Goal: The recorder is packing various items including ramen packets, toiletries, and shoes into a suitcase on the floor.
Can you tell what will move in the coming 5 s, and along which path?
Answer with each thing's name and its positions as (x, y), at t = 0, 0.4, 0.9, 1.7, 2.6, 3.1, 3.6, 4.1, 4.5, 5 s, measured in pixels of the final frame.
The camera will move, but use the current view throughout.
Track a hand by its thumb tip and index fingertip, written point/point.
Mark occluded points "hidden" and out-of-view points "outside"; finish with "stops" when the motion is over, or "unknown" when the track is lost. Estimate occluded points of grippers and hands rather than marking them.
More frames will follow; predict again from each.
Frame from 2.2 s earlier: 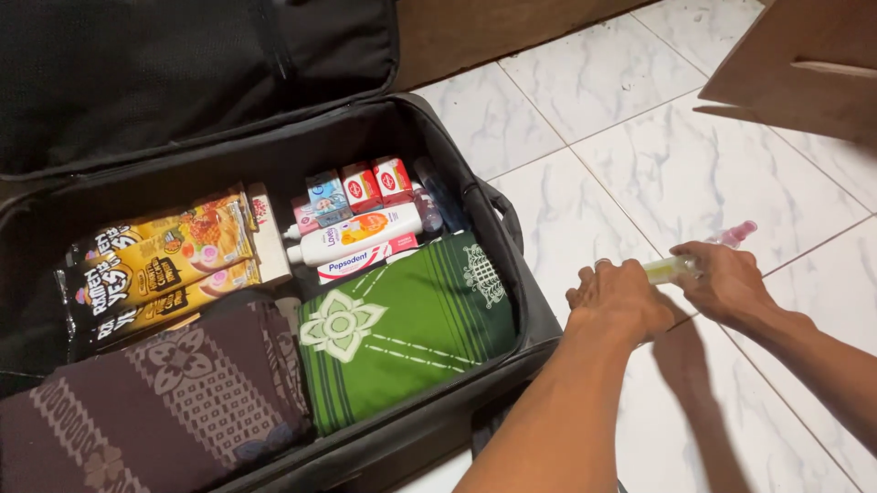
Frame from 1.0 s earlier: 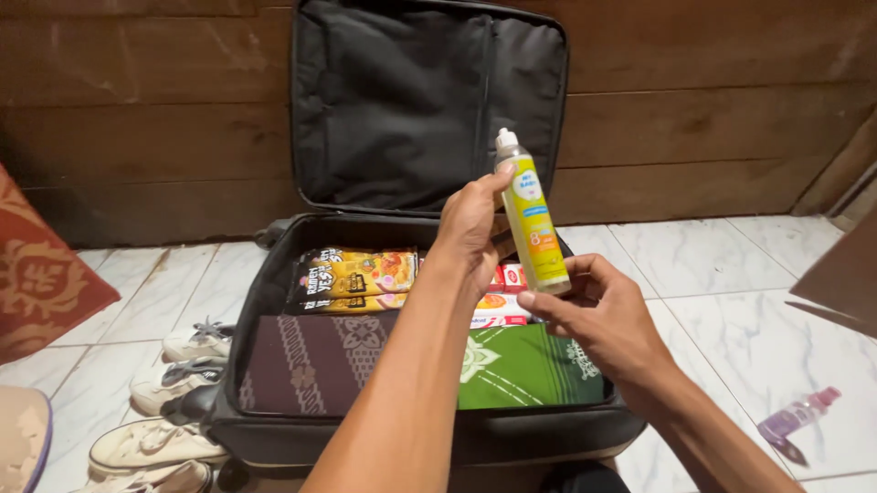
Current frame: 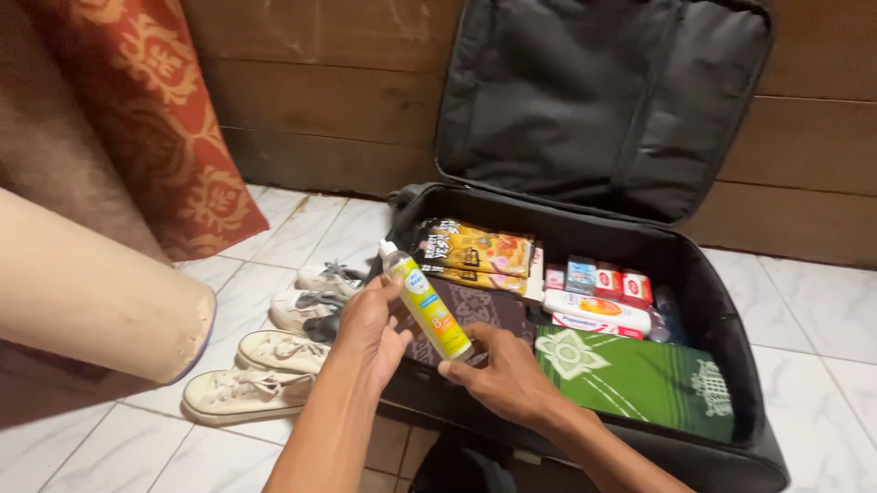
yellow-green baby oil bottle: (428, 304) (468, 268) (687, 304) (685, 291) (664, 285) (665, 280) (666, 300) stops
left hand: (396, 275)/(405, 265) (467, 284)/(474, 271) (690, 324)/(684, 304) (684, 311)/(672, 308) (660, 314)/(651, 311) (666, 312)/(658, 306) (705, 272)/(664, 260) (799, 262)/(724, 245) outside outside
right hand: (444, 365)/(456, 340) (462, 320)/(476, 319) (687, 340)/(683, 353) (683, 307)/(691, 288) (655, 302)/(657, 279) (660, 300)/(669, 278) (720, 290)/(727, 273) (811, 304)/(812, 275) outside outside

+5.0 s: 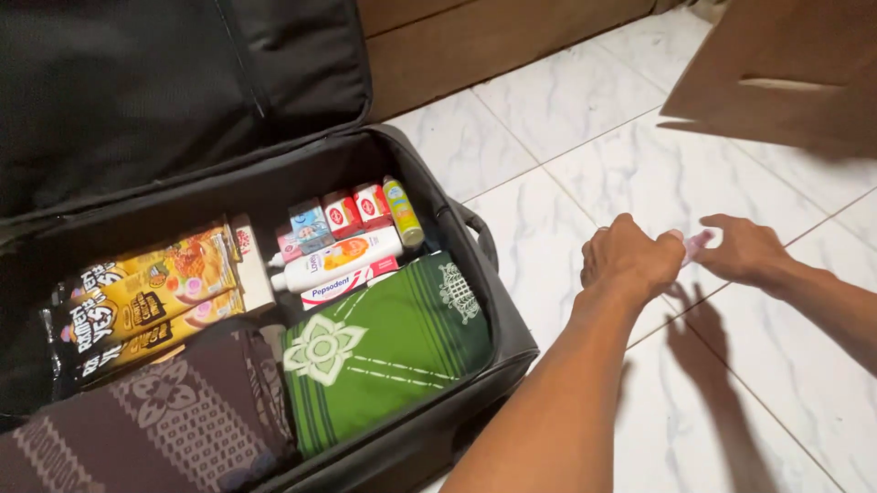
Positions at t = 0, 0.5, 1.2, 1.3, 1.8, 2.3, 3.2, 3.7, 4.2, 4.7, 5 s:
purple spray bottle with pink cap: (688, 249) (667, 261) (415, 137) (338, 136) outside outside outside outside (130, 192) (128, 246) (107, 301)
left hand: (678, 238)/(636, 242) (641, 256)/(600, 236) (354, 176)/(327, 113) (250, 176)/(237, 107) unknown
right hand: (691, 256)/(707, 221) (677, 247)/(691, 231) (306, 33)/(391, 12) outside unknown

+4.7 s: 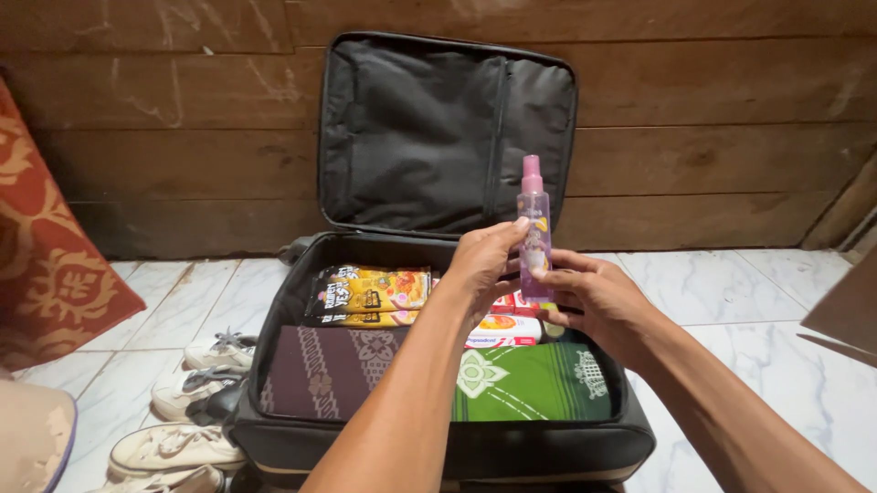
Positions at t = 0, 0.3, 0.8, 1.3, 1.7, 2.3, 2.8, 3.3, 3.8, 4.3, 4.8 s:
purple spray bottle with pink cap: (534, 233) (505, 256) (489, 287) (541, 297) (558, 296) (569, 298) (568, 316) stops
left hand: (524, 220)/(539, 233) (488, 234)/(502, 239) (469, 287)/(470, 274) (501, 323)/(500, 320) (511, 331)/(505, 328) (517, 333)/(511, 328) (509, 367)/(496, 351) (508, 373)/(496, 357) (473, 336)/(456, 320) (337, 316)/(319, 304) (164, 402)/(135, 402)
right hand: (539, 273)/(530, 258) (504, 292)/(494, 277) (478, 298)/(474, 297) (523, 302)/(534, 300) (532, 293)/(547, 290) (542, 321)/(553, 298) (531, 333)/(539, 302) (528, 340)/(542, 309) (510, 329)/(518, 300) (383, 311)/(389, 274) (183, 388)/(186, 343)

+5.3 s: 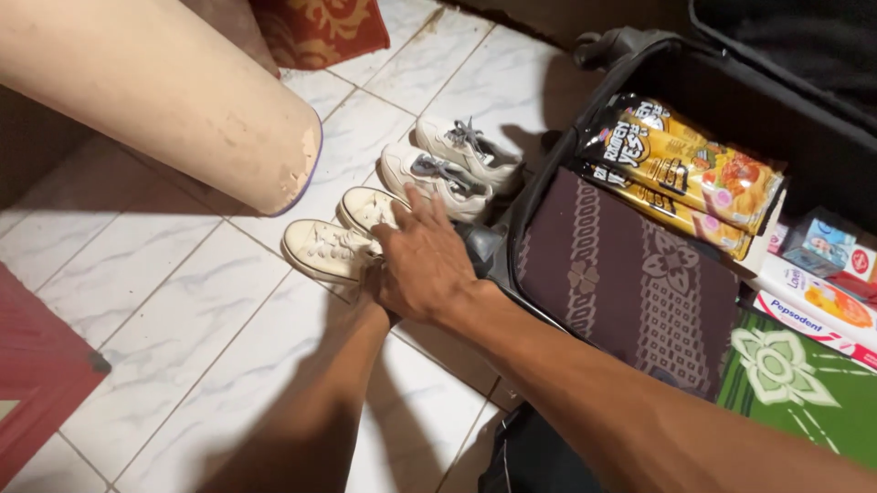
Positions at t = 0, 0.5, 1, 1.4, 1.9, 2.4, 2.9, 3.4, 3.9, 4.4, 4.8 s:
cream canvas sneaker with brown sole: (340, 256) (339, 258) (373, 317) (379, 312) (688, 98) outside outside outside outside outside outside
left hand: (374, 272)/(368, 271) (381, 300)/(377, 274) (400, 363)/(387, 355) (424, 413)/(395, 389) outside outside outside outside outside outside (863, 457)/(810, 438)
right hand: (379, 282)/(381, 223) (396, 302)/(391, 290) (418, 311)/(401, 349) (444, 374)/(414, 364) outside/(872, 302) outside outside outside outside outside outside

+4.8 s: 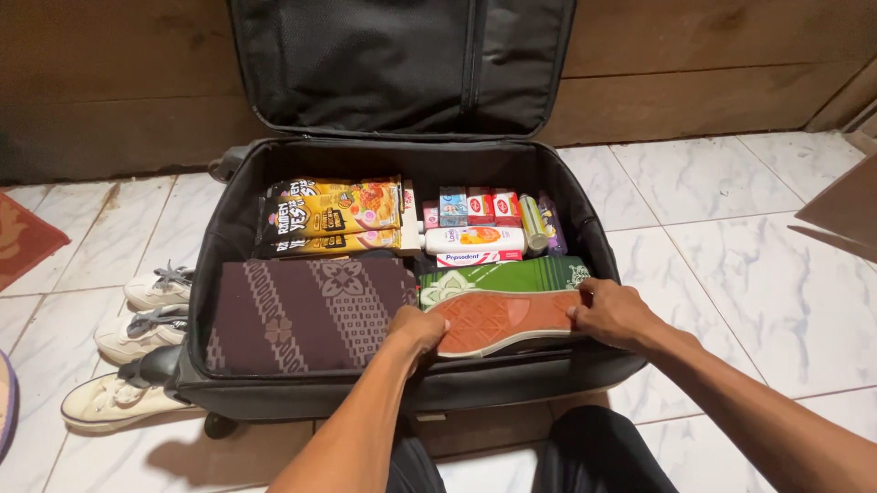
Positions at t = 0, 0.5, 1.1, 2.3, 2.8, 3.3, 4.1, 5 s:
cream canvas sneaker with brown sole: (504, 320) (505, 333) (503, 338) (490, 334) stops
cream canvas sneaker with brown sole: (123, 401) (123, 401) (123, 401) (123, 401) (123, 401) (14, 386) outside outside
left hand: (445, 321)/(434, 329) (447, 339)/(432, 337) (443, 339)/(436, 332) (60, 350)/(63, 329) (147, 377)/(137, 377) (165, 410)/(145, 420) (60, 384)/(37, 418) (108, 236)/(138, 269)
right hand: (571, 310)/(581, 302) (575, 330)/(580, 322) (576, 333)/(581, 322) (250, 278)/(255, 256) (55, 328)/(42, 320) (68, 351)/(95, 340) (54, 310)/(39, 308) (194, 220)/(186, 209)

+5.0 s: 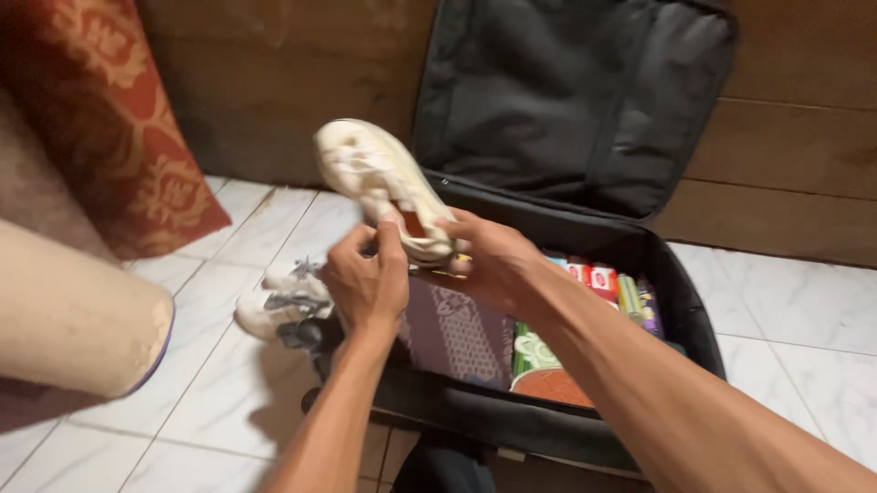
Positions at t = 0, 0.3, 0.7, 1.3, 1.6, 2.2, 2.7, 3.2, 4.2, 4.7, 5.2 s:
cream canvas sneaker with brown sole: (388, 192) (566, 194) (678, 227) (661, 213) (596, 230) (595, 236) (632, 249) (665, 275) (627, 342) (623, 344) (622, 349)
left hand: (385, 214)/(382, 244) (518, 114)/(539, 139) (684, 139)/(694, 140) (623, 120)/(626, 159) (506, 168)/(519, 206) (487, 191)/(502, 228) (549, 181)/(555, 195) (579, 247)/(586, 245) (601, 325)/(559, 305) (613, 341)/(577, 303) (625, 349)/(578, 306)
right hand: (439, 218)/(422, 209) (628, 273)/(605, 232) (722, 333)/(699, 279) (779, 278)/(742, 255) (719, 250)/(703, 253) (722, 240)/(702, 222) (776, 236)/(716, 261) (781, 278)/(750, 275) (698, 342)/(713, 328) (693, 347)/(710, 324) (688, 354)/(712, 327)

